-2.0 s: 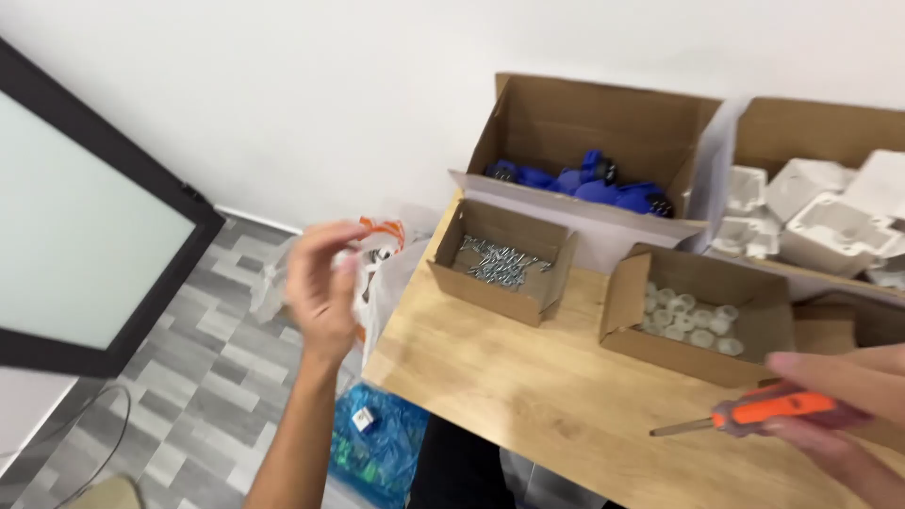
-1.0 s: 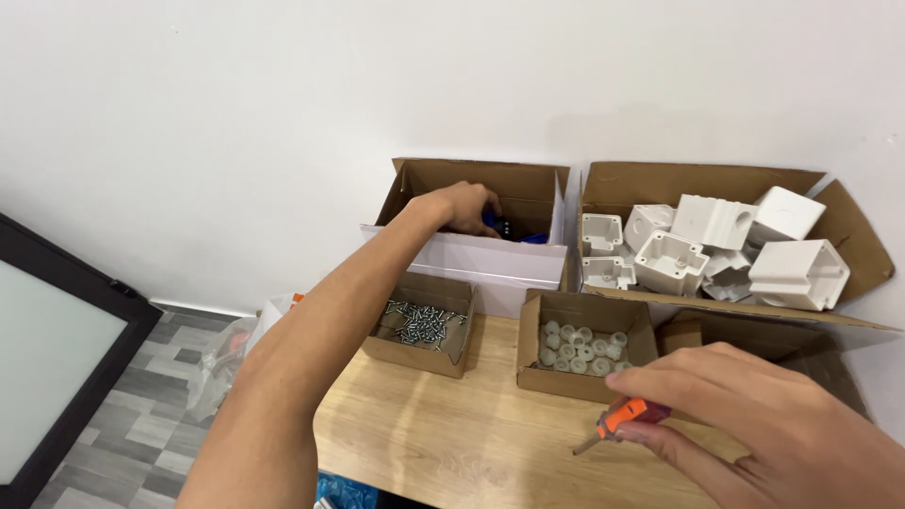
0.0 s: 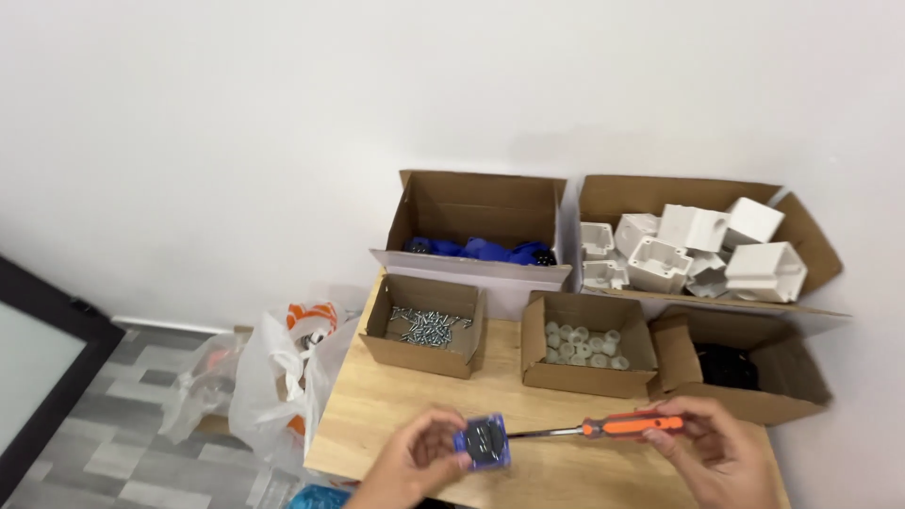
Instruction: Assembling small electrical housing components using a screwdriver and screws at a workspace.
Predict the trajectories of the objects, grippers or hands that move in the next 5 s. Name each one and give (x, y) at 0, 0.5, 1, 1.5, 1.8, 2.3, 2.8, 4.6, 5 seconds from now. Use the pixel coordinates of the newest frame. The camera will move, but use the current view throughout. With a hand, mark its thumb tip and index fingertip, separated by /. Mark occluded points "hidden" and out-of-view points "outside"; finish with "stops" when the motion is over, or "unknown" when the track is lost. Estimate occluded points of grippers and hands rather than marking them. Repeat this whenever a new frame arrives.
orange-handled screwdriver: (594, 428) (550, 429) (545, 419) stops
blue socket with black terminal block: (482, 443) (527, 472) (535, 463) (543, 459) (545, 455) (546, 450) (552, 435) hidden (549, 458)
black rubber gasket: hidden hidden hidden hidden hidden (753, 328) (610, 438) hidden (550, 454)
left hand: (469, 466)/(466, 433) (528, 503)/(516, 459) (539, 485)/(527, 447) (544, 480)/(533, 441) (545, 477)/(534, 439) (544, 472)/(531, 430) (558, 461)/(532, 407) unknown
right hand: (654, 438)/(663, 415) (604, 453)/(612, 437) (654, 405)/(655, 391) (715, 362)/(714, 338) (731, 361)/(709, 348) (767, 341)/(764, 321) (633, 462)/(638, 443) unknown

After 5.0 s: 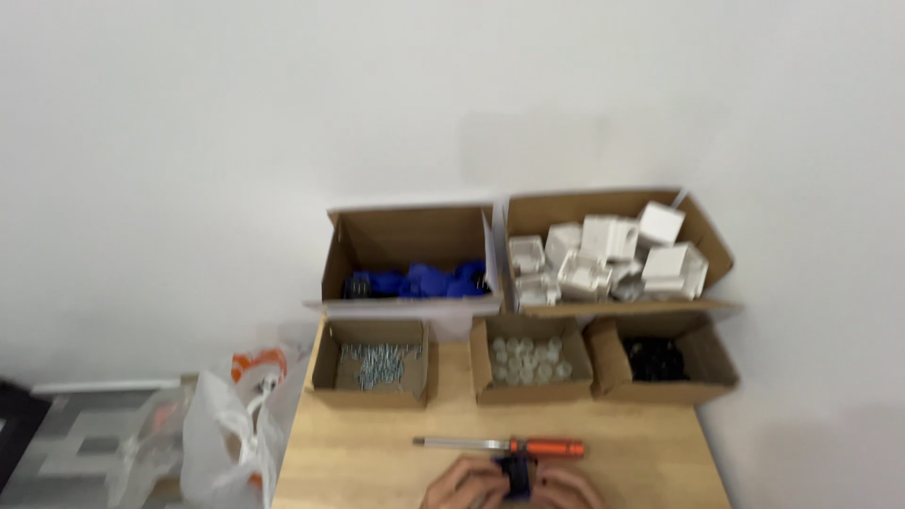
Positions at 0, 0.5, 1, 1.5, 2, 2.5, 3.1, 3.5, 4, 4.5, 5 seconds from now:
left hand: (510, 485)/(510, 489) (498, 470)/(498, 462) (495, 474)/(496, 468) (511, 489)/(497, 457) (514, 489)/(501, 460) (501, 491)/(503, 487) (490, 494)/(501, 492) (509, 500)/(498, 483) (509, 508)/(506, 465) (509, 478)/(514, 470) (503, 471)/(500, 471)
right hand: (546, 504)/(530, 494) (540, 485)/(534, 467) (540, 488)/(531, 477) (541, 490)/(532, 480) (541, 490)/(533, 480) (543, 491)/(536, 487) (555, 495)/(534, 488) (543, 484)/(533, 465) (534, 475)/(530, 468) (539, 475)/(537, 468) (537, 475)/(532, 461)

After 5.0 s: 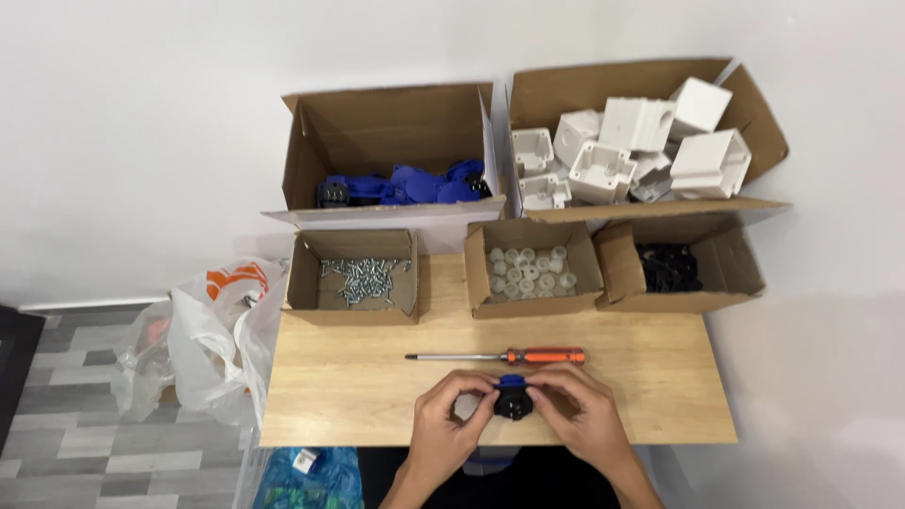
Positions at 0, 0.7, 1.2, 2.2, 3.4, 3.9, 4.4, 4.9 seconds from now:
blue socket with black terminal block: (512, 397) (512, 389) (509, 391) (459, 397) (450, 398) (440, 395) (481, 392) (484, 394)
black rubber gasket: (512, 397) (513, 389) (511, 391) (463, 400) (450, 398) hidden hidden hidden
white plastic housing box: (601, 173) (601, 173) (601, 173) (601, 173) (523, 374) (485, 392) stops
left hand: (495, 393)/(492, 393) (499, 411)/(502, 366) (493, 407)/(503, 376) (476, 410)/(463, 383) (463, 432)/(444, 365) (463, 426)/(431, 363) (508, 419)/(473, 361) (512, 416)/(477, 363)
right hand: (530, 394)/(525, 380) (539, 392)/(527, 366) (528, 409)/(519, 374) (627, 228)/(632, 204) (532, 416)/(535, 386) (482, 425)/(493, 389) (500, 421)/(500, 381) (502, 419)/(501, 380)

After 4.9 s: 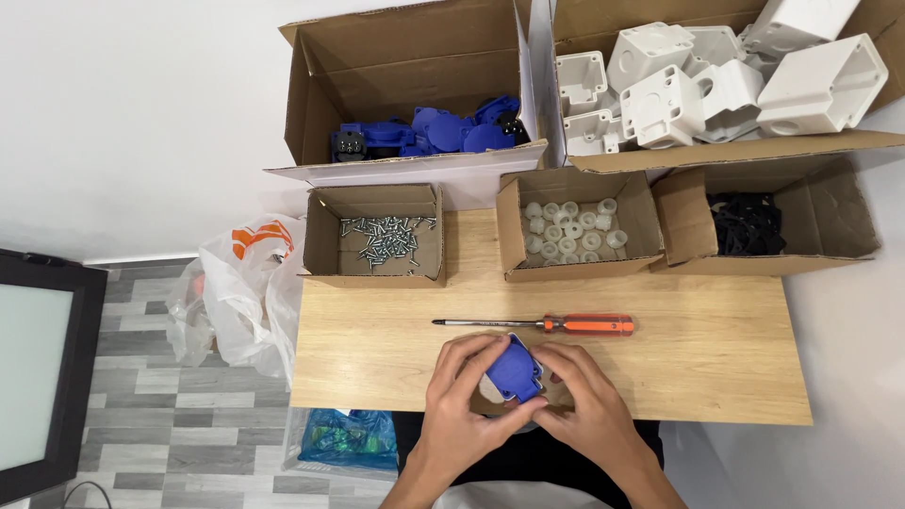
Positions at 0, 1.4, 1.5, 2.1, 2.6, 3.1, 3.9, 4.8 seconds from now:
translucent white cable gland: hidden hidden hidden hidden hidden hidden (583, 244) (562, 366)
left hand: (546, 398)/(507, 340) (536, 406)/(514, 345) (537, 407)/(520, 345) (533, 405)/(526, 350) (524, 406)/(527, 351) (528, 401)/(529, 349) (539, 392)/(526, 346) (537, 391)/(504, 340)
right hand: (534, 392)/(534, 353) (527, 408)/(521, 359) (534, 425)/(514, 364) (556, 229)/(553, 207) (565, 232)/(573, 233) (558, 256)/(548, 238) (576, 257)/(567, 248) (563, 384)/(563, 360)

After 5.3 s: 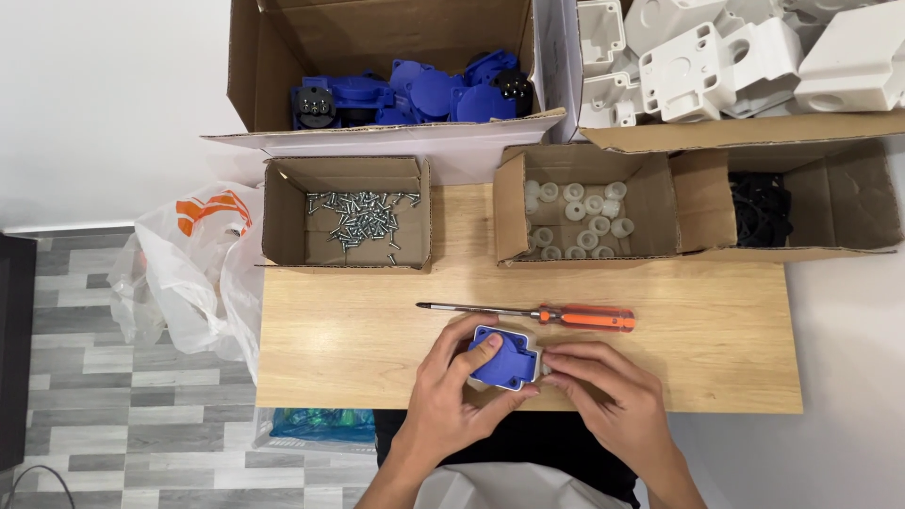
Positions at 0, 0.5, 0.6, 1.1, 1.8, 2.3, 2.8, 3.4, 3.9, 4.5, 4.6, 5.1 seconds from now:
blue socket with black terminal block: (502, 359) (501, 364) (500, 367) (503, 407) (502, 400) (517, 422) (503, 422) (505, 428) (479, 377) (478, 364) stops
white plastic housing box: (506, 358) (506, 359) (507, 360) (511, 371) (518, 376) (522, 381) (520, 395) (507, 385) (478, 382) (479, 367) stops
translucent white cable gland: (546, 365) (544, 367) (545, 369) (550, 379) (546, 396) (559, 395) (549, 417) (543, 398) hidden hidden hidden hidden
left hand: (533, 393)/(499, 338) (533, 404)/(497, 344) (532, 399)/(495, 348) (516, 403)/(502, 406) (526, 430)/(501, 388) (534, 424)/(520, 417) (533, 473)/(503, 417) (509, 429)/(500, 418) (511, 411)/(475, 368) (407, 310)/(398, 277) (383, 230)/(382, 229) (350, 202)/(369, 200)
right hand: (553, 376)/(546, 361) (548, 377)/(547, 360) (551, 374)/(548, 364) (556, 391)/(560, 391) (543, 416)/(555, 387) (573, 379)/(585, 419) (547, 442)/(554, 405) (546, 375)/(553, 421) (576, 345)/(605, 311) (578, 341)/(583, 310) stops

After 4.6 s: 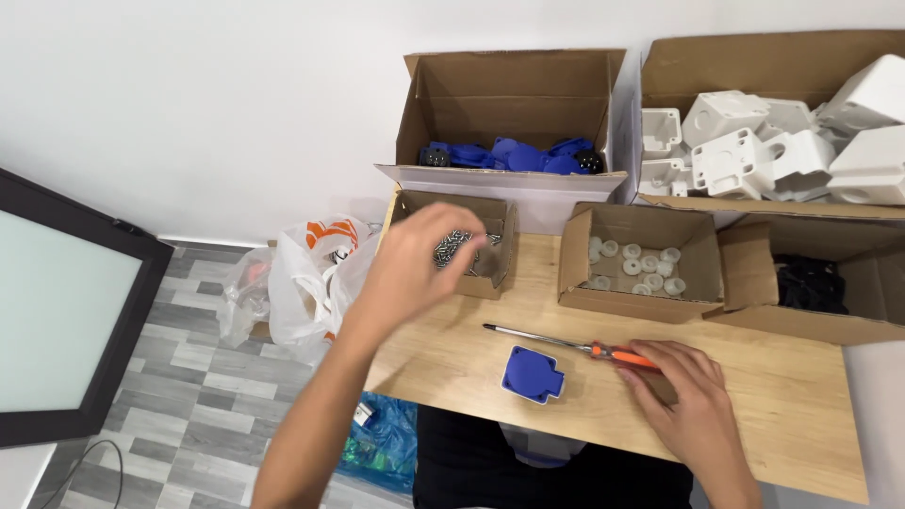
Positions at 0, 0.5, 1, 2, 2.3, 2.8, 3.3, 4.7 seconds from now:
orange-handled screwdriver: (583, 348) (586, 348) (583, 347) (675, 389) (622, 414) (563, 442) (573, 454) (786, 498)
small metal screw: hidden hidden hidden hidden (449, 334) (464, 338) (475, 345) (569, 450)
left hand: (481, 239)/(480, 238) (442, 237)/(456, 239) (439, 240)/(469, 248) (415, 318)/(429, 313) (451, 340)/(447, 327) (459, 339)/(465, 333) (473, 348)/(480, 342) (548, 404)/(543, 341)
right hand: (623, 376)/(628, 348) (623, 379)/(627, 353) (620, 378)/(624, 355) (681, 456)/(671, 419) (627, 455)/(626, 421) (592, 506)/(580, 455) (588, 471)/(577, 478) outside/(896, 502)

